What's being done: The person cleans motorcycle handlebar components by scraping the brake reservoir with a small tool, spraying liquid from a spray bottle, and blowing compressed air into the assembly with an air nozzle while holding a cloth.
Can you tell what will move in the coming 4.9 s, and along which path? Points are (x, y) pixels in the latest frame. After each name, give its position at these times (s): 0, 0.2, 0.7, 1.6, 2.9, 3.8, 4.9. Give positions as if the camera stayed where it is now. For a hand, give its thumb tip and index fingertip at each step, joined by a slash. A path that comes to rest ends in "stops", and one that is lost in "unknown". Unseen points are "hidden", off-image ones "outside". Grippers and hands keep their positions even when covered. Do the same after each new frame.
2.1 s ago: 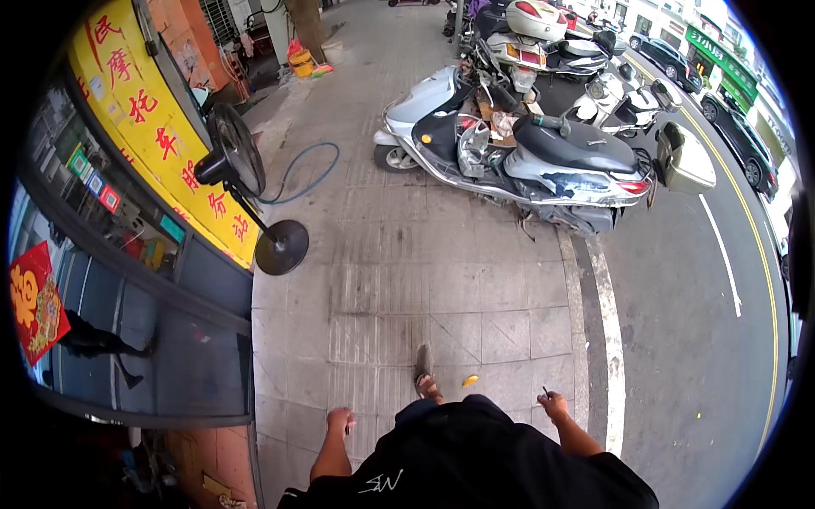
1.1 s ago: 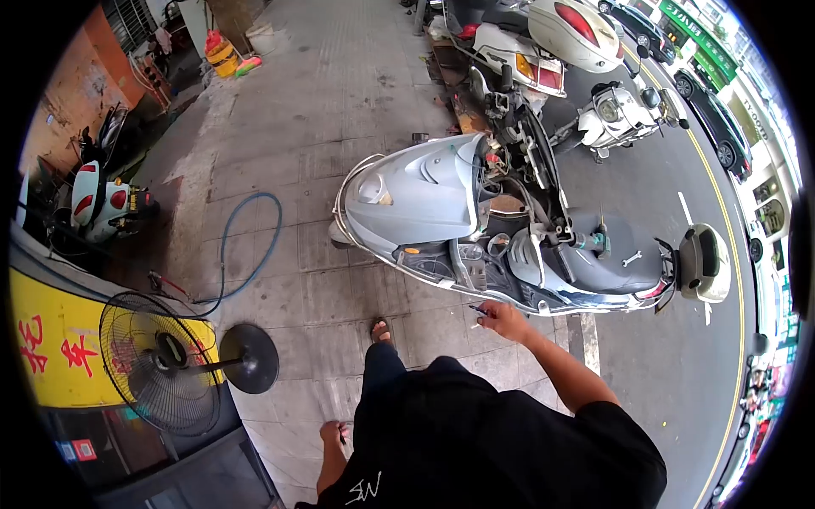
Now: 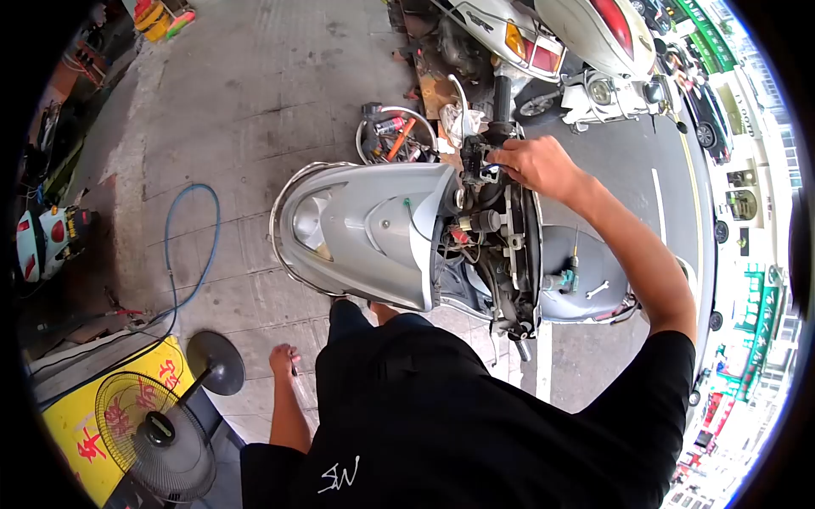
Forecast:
small black rubber part: (294, 369) (282, 325) (272, 349) (268, 321) (263, 309) (267, 321) (272, 316)
left hand: (286, 345)/(288, 344) (277, 297)/(280, 297) (268, 321)/(271, 322) (269, 294)/(272, 294) (266, 281)/(268, 282) (268, 294)/(271, 295) (276, 287)/(278, 289)
right hand: (508, 167)/(499, 160) (502, 168)/(493, 161) (500, 174)/(496, 167) (490, 174)/(496, 176) (493, 163)/(498, 149) (494, 165)/(495, 144) (493, 165)/(491, 153)

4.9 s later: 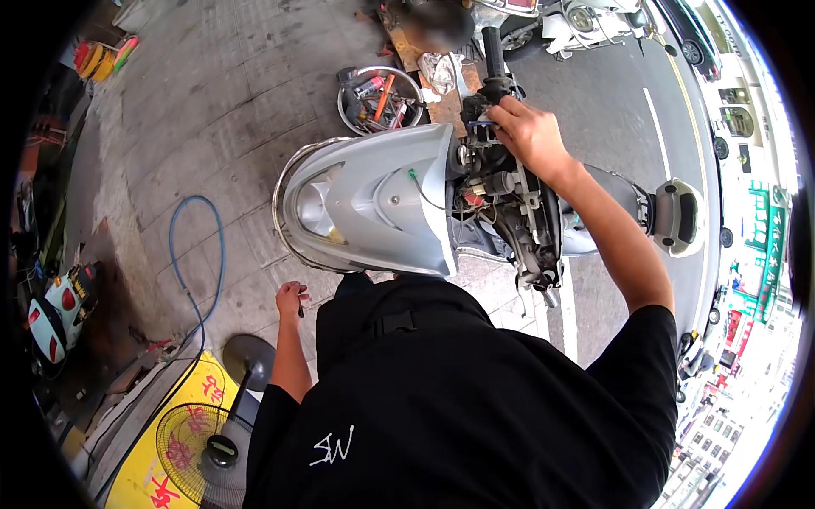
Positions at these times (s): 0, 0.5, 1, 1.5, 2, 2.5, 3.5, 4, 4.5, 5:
small blue-handled screwdriver: (484, 123) (500, 115) (490, 122) (499, 114) (517, 133) (505, 103) (477, 137) (494, 146) (403, 184) (295, 224)
small black rubber part: (301, 310) (300, 308) (307, 311) (309, 309) (310, 314) (312, 313) (305, 309) (295, 309) (289, 312) (293, 348)
small wad of white tissue: hidden (494, 125) (489, 134) (493, 132) (504, 141) (498, 114) hidden hidden (394, 194) hidden
left hand: (297, 282)/(299, 282) (295, 279)/(297, 278) (301, 283)/(304, 283) (303, 281)/(306, 281) (304, 287)/(307, 286) (306, 285)/(308, 284) (301, 282)/(303, 281) (291, 281)/(293, 280) (286, 284)/(288, 283) (282, 323)/(285, 322)
right hand: (499, 127)/(495, 115) (506, 125)/(508, 115) (496, 135)/(500, 125) (500, 133)/(506, 139) (517, 145)/(515, 134) (506, 114)/(512, 105) (491, 144)/(486, 134) (504, 153)/(504, 143) (402, 197)/(406, 185) (294, 237)/(298, 226)

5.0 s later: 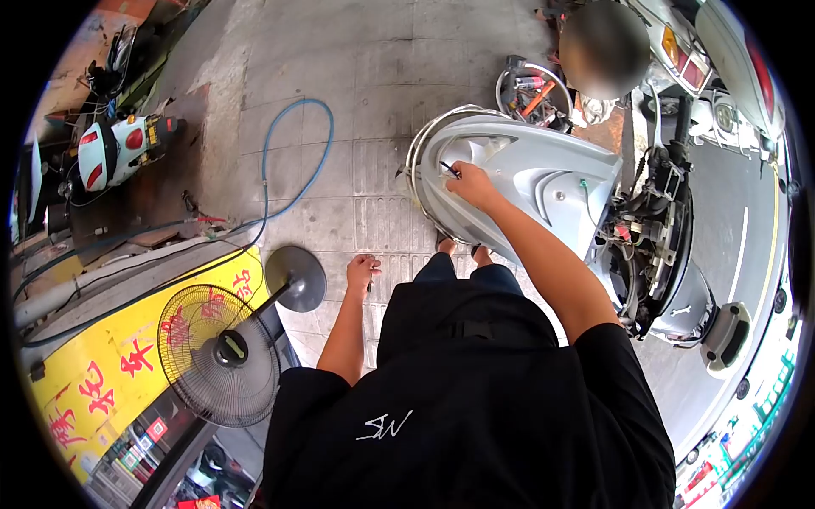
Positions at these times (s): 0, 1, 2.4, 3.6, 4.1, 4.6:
small blue-handled screwdriver: (451, 169) (680, 265) (677, 186) (670, 195) (673, 193) (680, 192)
left hand: (372, 256)/(374, 256) (487, 156)/(490, 155) (664, 156)/(669, 154) (654, 173)/(669, 169) (643, 133)/(662, 124) (648, 131)/(657, 127)
right hand: (446, 180)/(450, 172) (683, 277)/(682, 268) (676, 208)/(681, 201) (672, 216)/(675, 210) (673, 215)/(676, 209) (675, 210)/(679, 206)

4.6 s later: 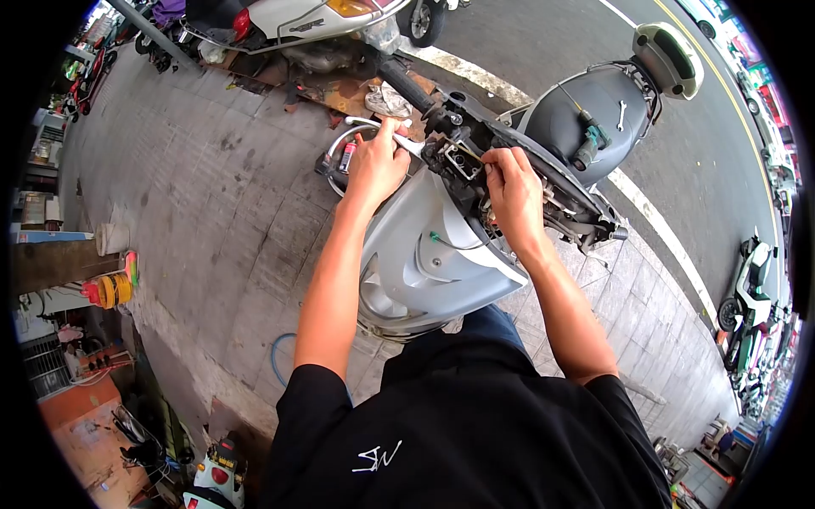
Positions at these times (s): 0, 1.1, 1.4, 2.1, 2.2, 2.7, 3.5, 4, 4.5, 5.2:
small blue-handled screwdriver: (474, 154) (489, 193) (495, 183) (477, 187) (470, 181) (461, 178) (502, 256) (468, 208) (467, 188) (472, 192)
silver brake lever: (386, 131) (385, 149) (385, 149) (384, 147) (383, 147) (382, 143) (390, 135) (398, 148) (407, 151) (403, 161)
left hand: (399, 150)/(399, 132) (405, 164)/(401, 149) (403, 165)/(400, 150) (402, 164)/(401, 150) (403, 164)/(401, 150) (403, 163)/(401, 147) (403, 167)/(399, 139) (396, 184)/(412, 151) (392, 189)/(413, 161) (386, 175)/(414, 168)
right hand: (491, 172)/(489, 164) (497, 196)/(502, 191) (506, 198)/(508, 190) (482, 192)/(487, 188) (476, 188)/(480, 183) (476, 191)/(483, 187) (500, 263)/(505, 260) (467, 217)/(476, 220) (457, 193)/(464, 203) (466, 194)/(465, 205)

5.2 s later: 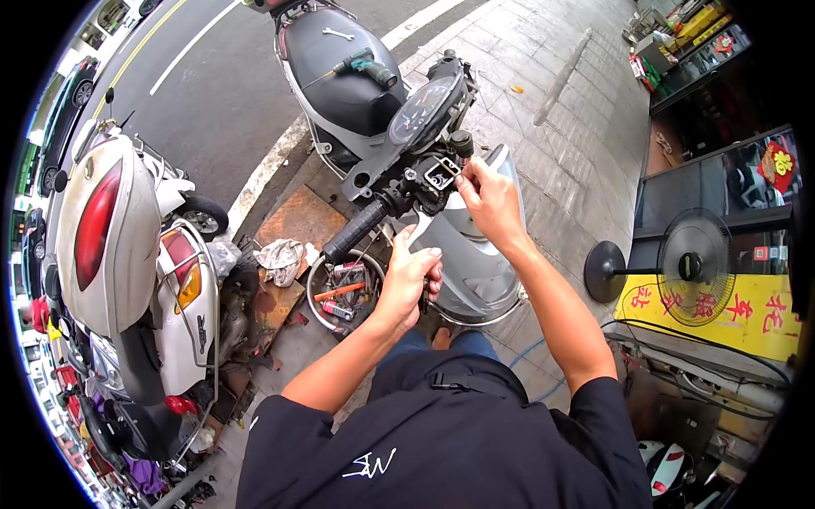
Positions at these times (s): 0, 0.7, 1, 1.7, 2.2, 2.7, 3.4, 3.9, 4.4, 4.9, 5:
small blue-handled screwdriver: (456, 176) (447, 186) (452, 167) (446, 182) (437, 188) (462, 168) (448, 166) (440, 161) (449, 172) (445, 182) (440, 191)
small black rubber part: (424, 293) (405, 290) (376, 277) (376, 264) (376, 260) (377, 257) (369, 253) stops
left hand: (437, 251)/(420, 228) (420, 244)/(419, 222) (406, 237)/(422, 225) (411, 223)/(423, 223) (412, 222)/(423, 221) (412, 223)/(419, 222) (404, 224)/(412, 223) stops
right hand: (459, 181)/(466, 184) (455, 193)/(462, 194) (457, 182)/(466, 187) (458, 184)/(467, 187) (452, 186)/(461, 189) (475, 179)/(480, 178) (464, 167)/(464, 164) (459, 162)/(461, 158) (465, 175)/(469, 173) (455, 193)/(458, 190) (455, 196)/(459, 192)

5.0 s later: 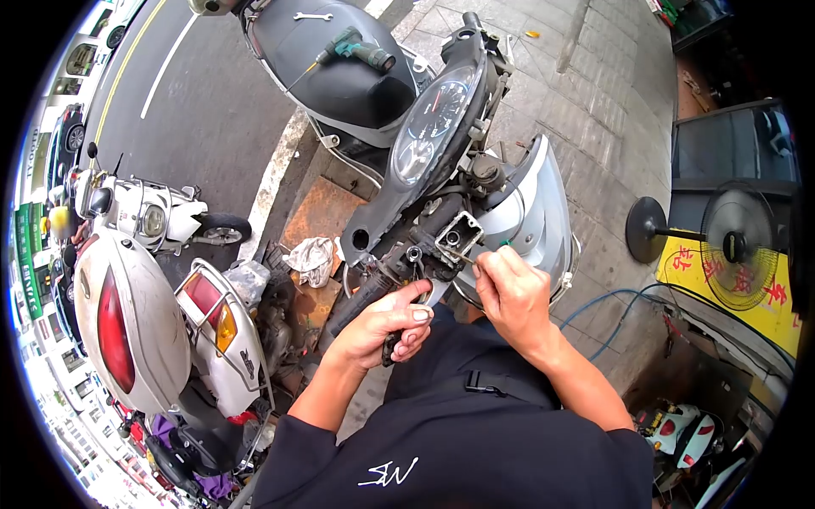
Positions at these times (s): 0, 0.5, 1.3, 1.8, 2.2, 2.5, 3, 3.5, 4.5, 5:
small blue-handled screwdriver: (466, 258) (459, 260) (466, 251) (459, 274) (451, 343) (487, 358) (514, 342) (470, 231) (484, 212) (482, 201)
left hand: (426, 315)/(436, 291) (426, 313)/(438, 290) (425, 317)/(438, 289) (423, 313)/(439, 288) (436, 348)/(439, 326) (449, 353)/(450, 342) (449, 348)/(447, 339) (395, 317)/(394, 311) (397, 303)/(400, 291) (394, 304)/(397, 291)
right hand: (485, 262)/(490, 260) (482, 261)/(488, 261) (489, 263)/(493, 264) (476, 290)/(480, 282) (466, 344)/(469, 336) (480, 369)/(473, 355) (514, 344)/(496, 339) (461, 244)/(457, 230) (474, 225)/(471, 212) (472, 213)/(475, 203)

